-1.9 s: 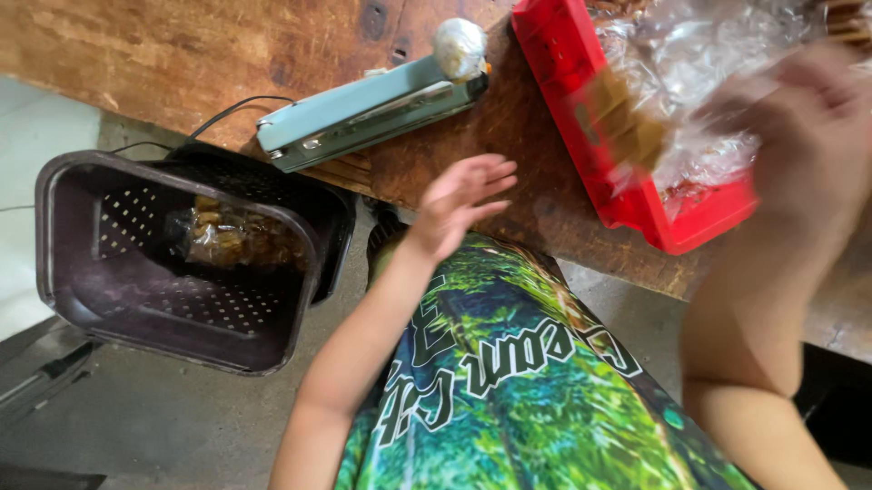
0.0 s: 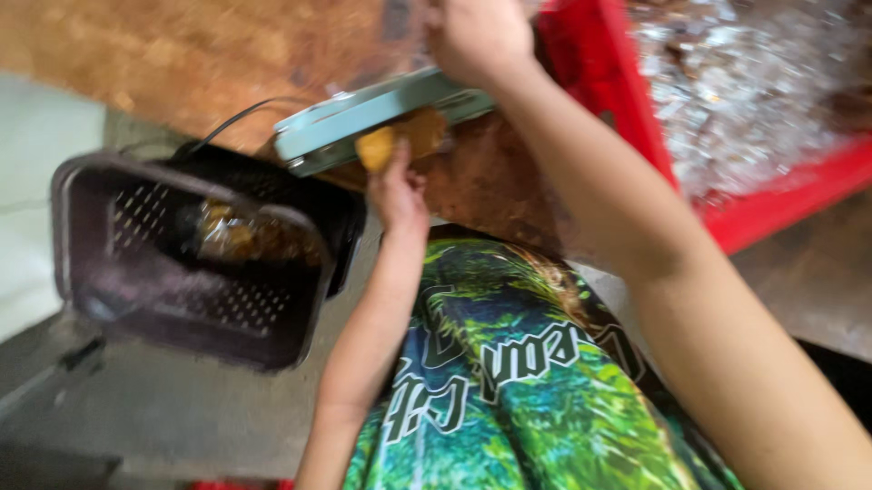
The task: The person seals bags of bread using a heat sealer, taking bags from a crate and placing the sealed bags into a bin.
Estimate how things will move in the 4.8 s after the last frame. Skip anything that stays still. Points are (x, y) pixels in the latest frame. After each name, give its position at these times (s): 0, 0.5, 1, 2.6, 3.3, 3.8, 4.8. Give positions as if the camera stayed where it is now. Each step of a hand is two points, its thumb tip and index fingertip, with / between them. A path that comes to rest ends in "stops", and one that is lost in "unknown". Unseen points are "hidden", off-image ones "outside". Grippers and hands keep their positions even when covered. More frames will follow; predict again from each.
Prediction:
clear bag of bread: (401, 137) (316, 233) hidden hidden hidden hidden hidden
clear bag of bread: hidden hidden (648, 119) (412, 129) (369, 217) hidden hidden
clear bag of bread: hidden hidden hidden hidden hidden (684, 146) (410, 129)
left hand: (397, 142)/(395, 140) (311, 249)/(304, 238) (479, 198)/(507, 169) (418, 136)/(405, 134) (370, 240)/(352, 224) (456, 204)/(467, 176) (404, 134)/(385, 121)

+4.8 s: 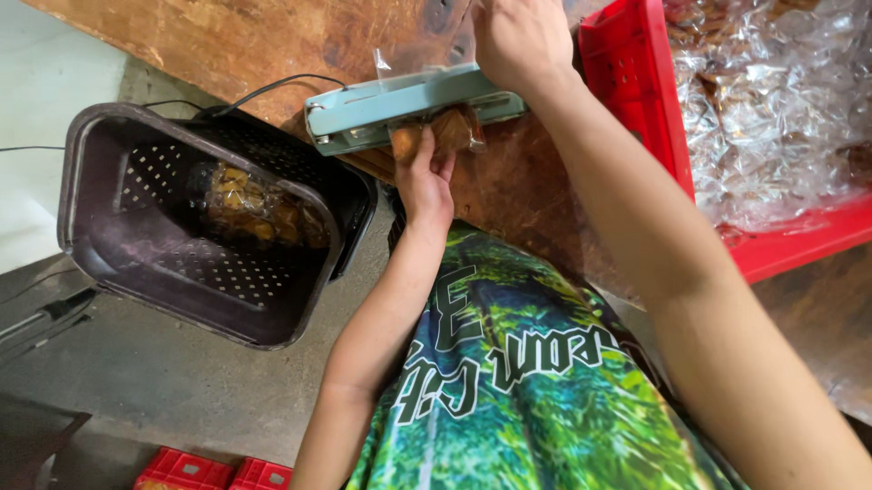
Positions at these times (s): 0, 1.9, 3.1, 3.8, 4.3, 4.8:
light blue heat sealer: (413, 109) (430, 123) (416, 110) (426, 114) (418, 118) (418, 118)
clear bag of bread: hidden (757, 171) (442, 136) (440, 137) (446, 204) hidden
left hand: (427, 135)/(409, 120) (459, 218)/(473, 198) (432, 147)/(428, 137) (434, 134)/(412, 128) (447, 220)/(424, 194) (465, 211)/(485, 182)
right hand: (478, 7)/(482, 5) (817, 160)/(829, 157) (484, 25)/outside (481, 34)/(486, 13) unknown

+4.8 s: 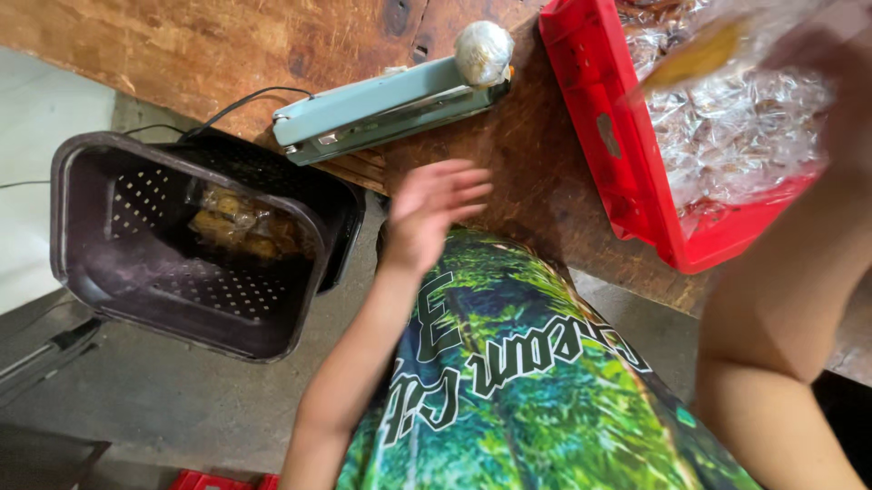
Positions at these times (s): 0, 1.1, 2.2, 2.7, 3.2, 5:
light blue heat sealer: (392, 110) (380, 103) (392, 96) (387, 103) (387, 103) (385, 87)
clear bag of bread: (702, 54) (426, 120) (421, 115) (409, 182) hidden hidden
clear bag of bread: hidden hidden hidden hidden (698, 58) (413, 124)
left hand: (440, 191)/(461, 164) (412, 121)/(403, 112) (421, 120)/(406, 119) (407, 210)/(377, 178) (449, 177)/(470, 156) (407, 135)/(413, 131)
right hand: (825, 87)/(817, 83) (463, 15)/outside (440, 12)/outside unknown

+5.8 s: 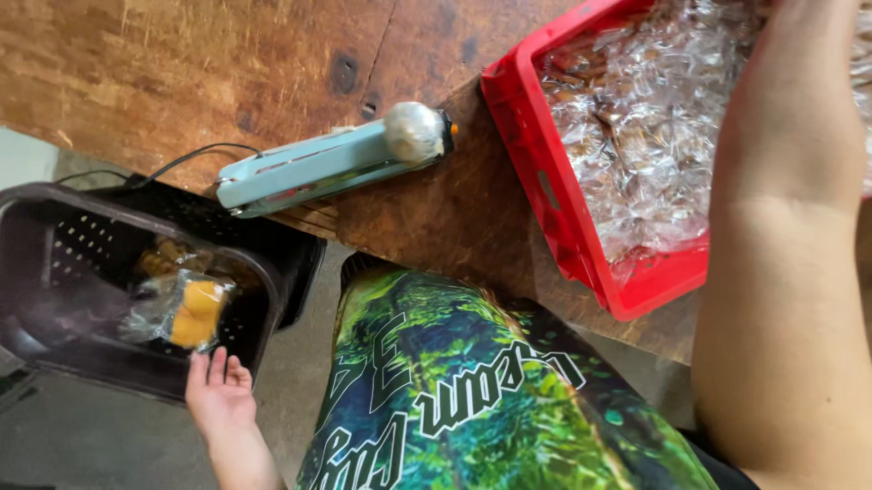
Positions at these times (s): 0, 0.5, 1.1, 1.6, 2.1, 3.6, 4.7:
light blue heat sealer: (335, 165) (335, 165) (335, 165) (358, 165) (371, 165) (392, 152) (377, 156)
clear bag of bread: hidden (645, 145) (465, 181) (400, 183) (404, 184) hidden hidden
left hand: (210, 348)/(218, 340) (487, 225)/(491, 185) (451, 189)/(448, 179) (390, 197)/(387, 188) (394, 188)/(396, 181) (483, 198)/(495, 174) (403, 177)/(397, 169)

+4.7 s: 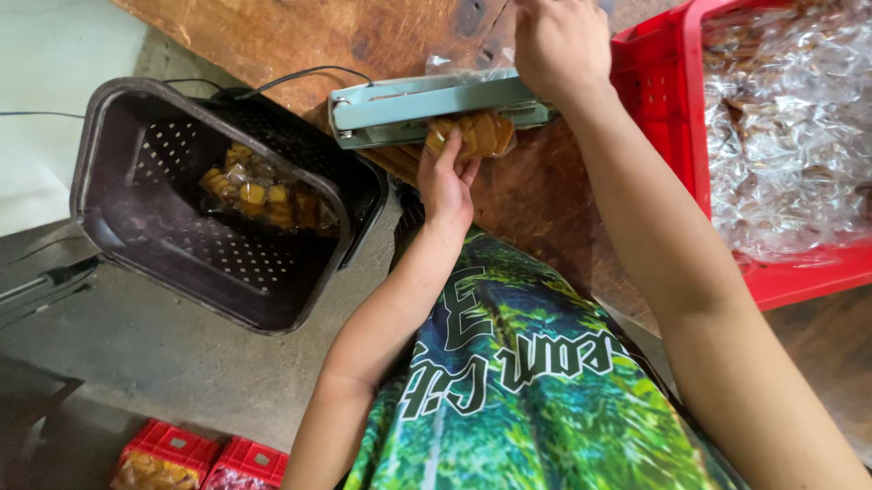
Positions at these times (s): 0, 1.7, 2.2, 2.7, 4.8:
light blue heat sealer: (440, 108) (487, 124) stops
red plastic crate: (770, 150) (770, 150) (770, 150) (770, 150) (780, 209)
clear bag of bread: (469, 132) (203, 160) hidden hidden hidden
clear bag of bread: hidden hidden (639, 190) (528, 146) (464, 198)
left hand: (453, 137)/(447, 128) (253, 224)/(269, 215) (623, 186)/(638, 164) (526, 142)/(521, 130) (449, 217)/(441, 196)

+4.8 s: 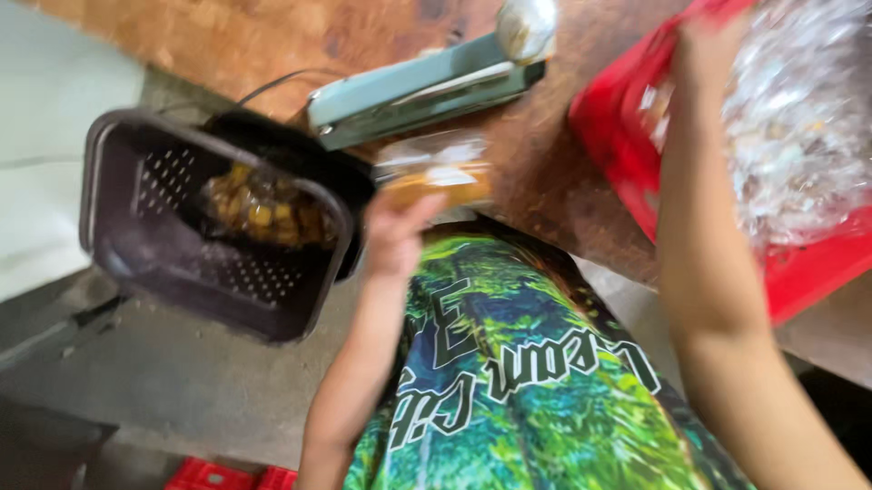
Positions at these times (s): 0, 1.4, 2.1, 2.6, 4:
red plastic crate: (756, 143) (790, 162) stops
clear bag of bread: hidden (727, 183) (511, 126) (454, 113) (277, 216)
left hand: (422, 198)/(413, 179) (617, 172)/(629, 155) (509, 123)/(478, 116) (448, 120)/(423, 127) (292, 240)/(297, 232)
right hand: (680, 46)/(706, 7) (840, 101)/(831, 118) outside outside outside

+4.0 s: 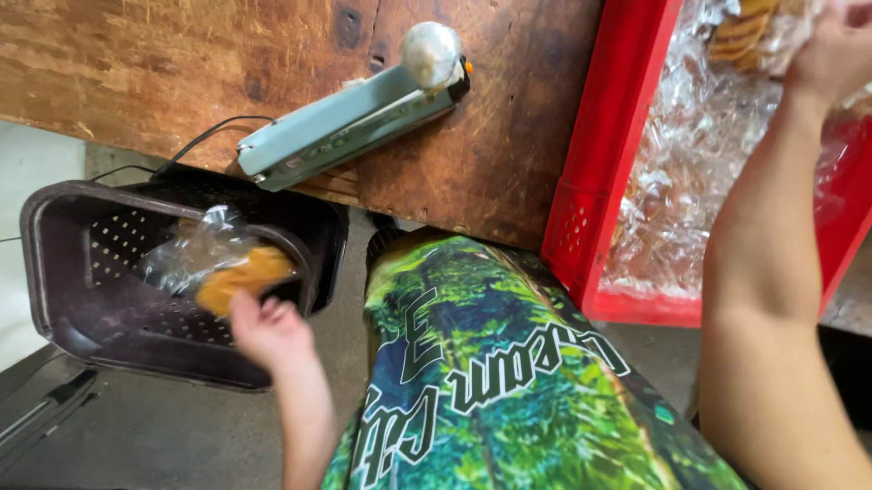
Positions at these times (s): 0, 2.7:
left hand: (250, 290)/(255, 281) (384, 147)/(374, 146)
right hand: outside/(849, 4) (394, 19)/(400, 15)

